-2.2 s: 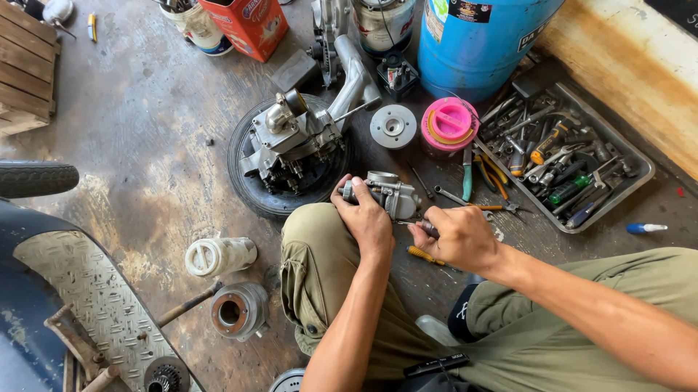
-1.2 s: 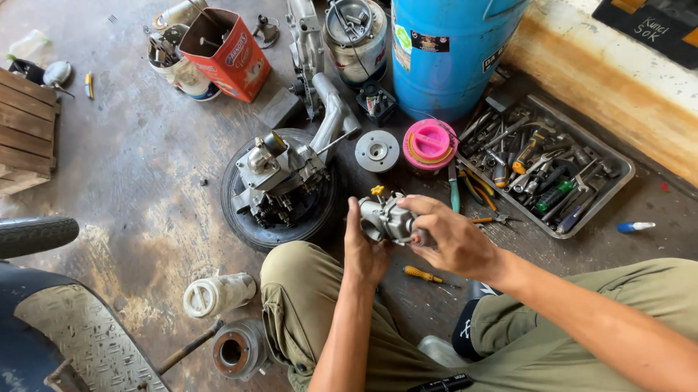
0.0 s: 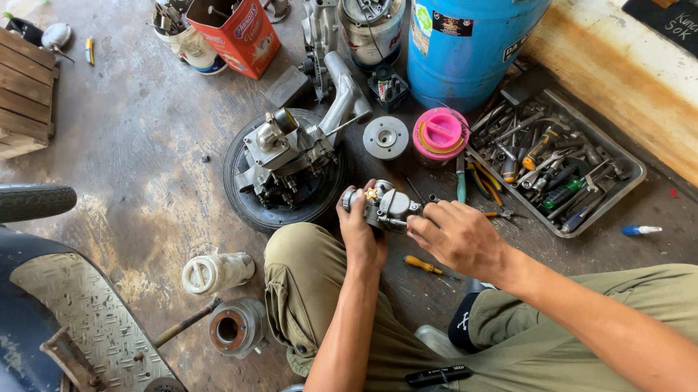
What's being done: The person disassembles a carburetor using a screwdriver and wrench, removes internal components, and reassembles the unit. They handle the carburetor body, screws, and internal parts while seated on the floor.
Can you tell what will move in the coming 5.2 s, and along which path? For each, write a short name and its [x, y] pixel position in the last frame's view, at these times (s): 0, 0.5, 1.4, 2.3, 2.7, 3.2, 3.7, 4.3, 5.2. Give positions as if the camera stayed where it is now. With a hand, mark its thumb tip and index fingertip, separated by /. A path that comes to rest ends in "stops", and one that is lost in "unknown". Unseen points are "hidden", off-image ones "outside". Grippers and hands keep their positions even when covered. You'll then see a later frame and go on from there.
silver carburetor: [385, 207] [387, 209] [391, 209] [439, 203] [470, 192] [464, 191] [463, 190] stops
dark red-handled screwdriver: [414, 229] [413, 230] [427, 232] [491, 207] [514, 187] [511, 184] [508, 184] [506, 187] [504, 189]
left hand: [357, 189]/[349, 187] [366, 194]/[352, 196] [367, 193]/[353, 194] [415, 180]/[444, 158] [469, 214]/[452, 141] [446, 202]/[442, 150] [439, 198]/[444, 146] [438, 208]/[444, 149] [437, 207]/[445, 141]
right hand: [412, 231]/[412, 219] [410, 231]/[418, 226] [416, 232]/[426, 224] [452, 230]/[473, 208] [490, 200]/[474, 186] [486, 192]/[486, 193] [484, 187]/[490, 187] [477, 185]/[486, 186] [476, 190]/[485, 190]

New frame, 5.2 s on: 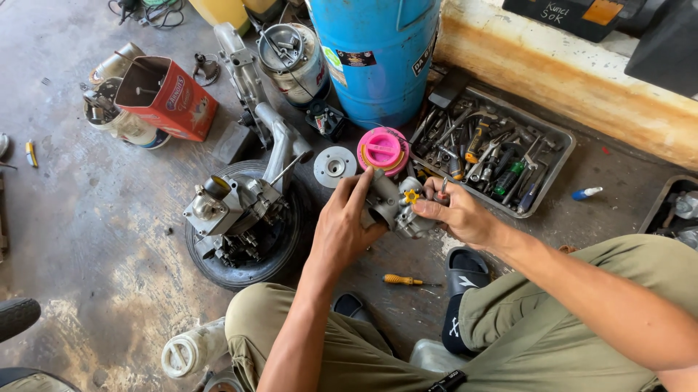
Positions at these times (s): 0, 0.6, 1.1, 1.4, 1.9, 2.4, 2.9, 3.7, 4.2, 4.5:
left hand: [384, 228]/[372, 168] [381, 229]/[371, 169] [379, 225]/[370, 170] [378, 221]/[369, 169] [378, 217]/[369, 168] [373, 214]/[370, 170] [376, 222]/[370, 171] [377, 221]/[371, 170] [376, 226]/[368, 168] [381, 225]/[368, 170]

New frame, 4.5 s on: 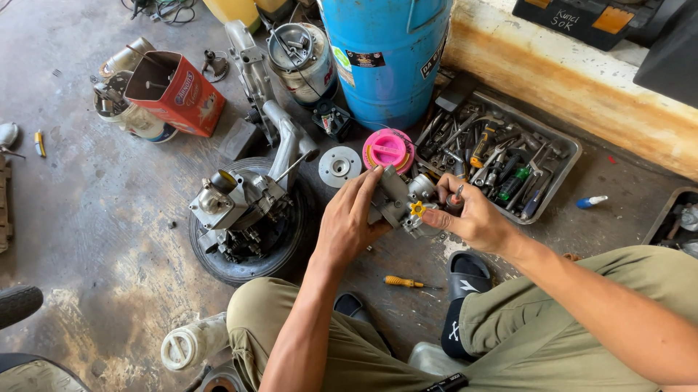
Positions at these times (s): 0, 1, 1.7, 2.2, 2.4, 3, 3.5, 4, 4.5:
dark red-handled screwdriver: [455, 198] [448, 208] [446, 227] [447, 233] [460, 204] [457, 198] [458, 200] [456, 198] [462, 190]
left hand: [390, 224]/[380, 168] [360, 188]/[373, 176] [363, 196]/[374, 186] [359, 193]/[373, 171] [343, 183]/[368, 163] [387, 227]/[377, 166] [389, 229]/[378, 170] [387, 220]/[379, 168] [389, 216]/[373, 158]
right hand: [422, 212]/[439, 203] [419, 231]/[443, 213] [412, 236]/[441, 223] [418, 224]/[444, 221] [424, 224]/[455, 208] [428, 205]/[444, 207] [426, 207]/[445, 209] [425, 207]/[445, 208] [425, 196]/[441, 199]

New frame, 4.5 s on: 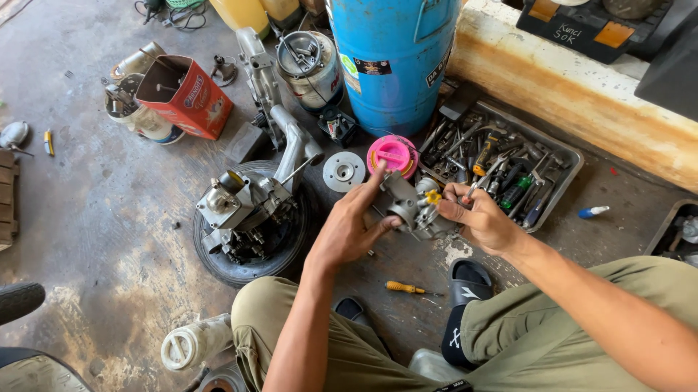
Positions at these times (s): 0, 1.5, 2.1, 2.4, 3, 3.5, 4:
silver carburetor: [411, 207] [397, 205] stops
dark red-handled screwdriver: [467, 198] [465, 205] [463, 206] [458, 199] [459, 207] stops
left hand: [395, 221]/[381, 164] [424, 237]/[389, 172] stops
right hand: [430, 203]/[446, 206] [435, 216]/[431, 194] [431, 213]/[428, 193] [434, 191]/[435, 211] [427, 217]/[424, 199] [424, 215]/[421, 193] [430, 202]/[431, 211]

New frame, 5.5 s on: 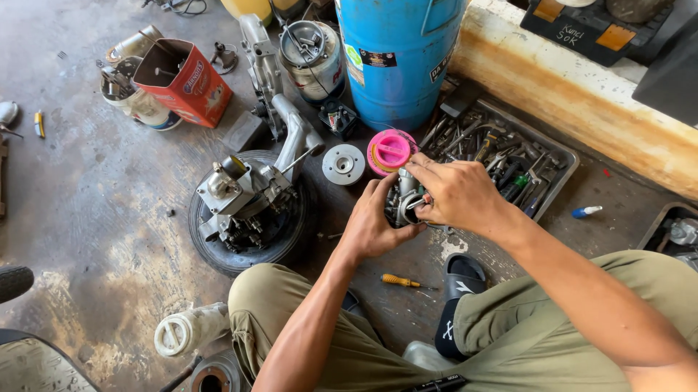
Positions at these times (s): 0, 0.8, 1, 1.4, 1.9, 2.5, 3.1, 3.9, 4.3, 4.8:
silver carburetor: [405, 199] [406, 198] [406, 198] [409, 201] [410, 201] [413, 196] stops
dark red-handled screwdriver: [422, 201] [423, 201] [426, 201] [431, 200] [434, 201] [466, 180] [475, 183] [488, 181] stops
right hand: [420, 199]/[411, 168] [419, 200]/[412, 167] [413, 202]/[411, 166] [417, 210]/[415, 170] [411, 215]/[406, 165] [436, 186]/[431, 158] [441, 186]/[436, 159] [458, 183]/[440, 154] stops

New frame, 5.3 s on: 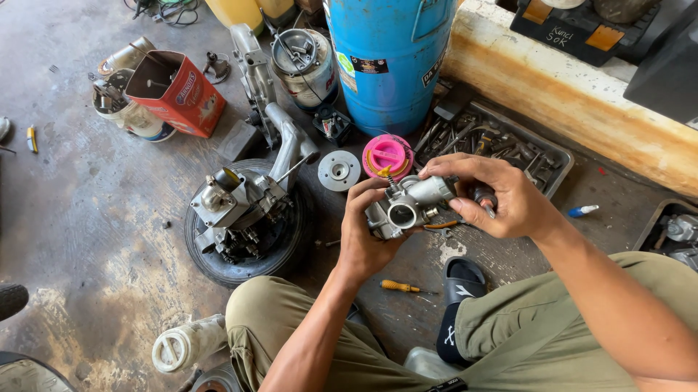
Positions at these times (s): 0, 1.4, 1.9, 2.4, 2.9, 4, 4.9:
silver carburetor: [407, 206] [411, 206] [412, 206] [413, 211] [385, 188] [358, 172] [372, 169]
dark red-handled screwdriver: [485, 201] [483, 194] [485, 197] [493, 200] hidden [424, 249] [424, 249]
left hand: [420, 226]/[383, 189] [418, 222]/[386, 192] [417, 222]/[388, 194] [415, 225]/[389, 196] [407, 209]/[366, 177] [363, 185]/[337, 173] [378, 183]/[351, 170]
right hand: [455, 204]/[433, 175] [462, 204]/[441, 175] [459, 201]/[437, 171] [463, 211]/[443, 182] [433, 198]/[430, 192] [437, 215]/[441, 210] [434, 223]/[442, 215]

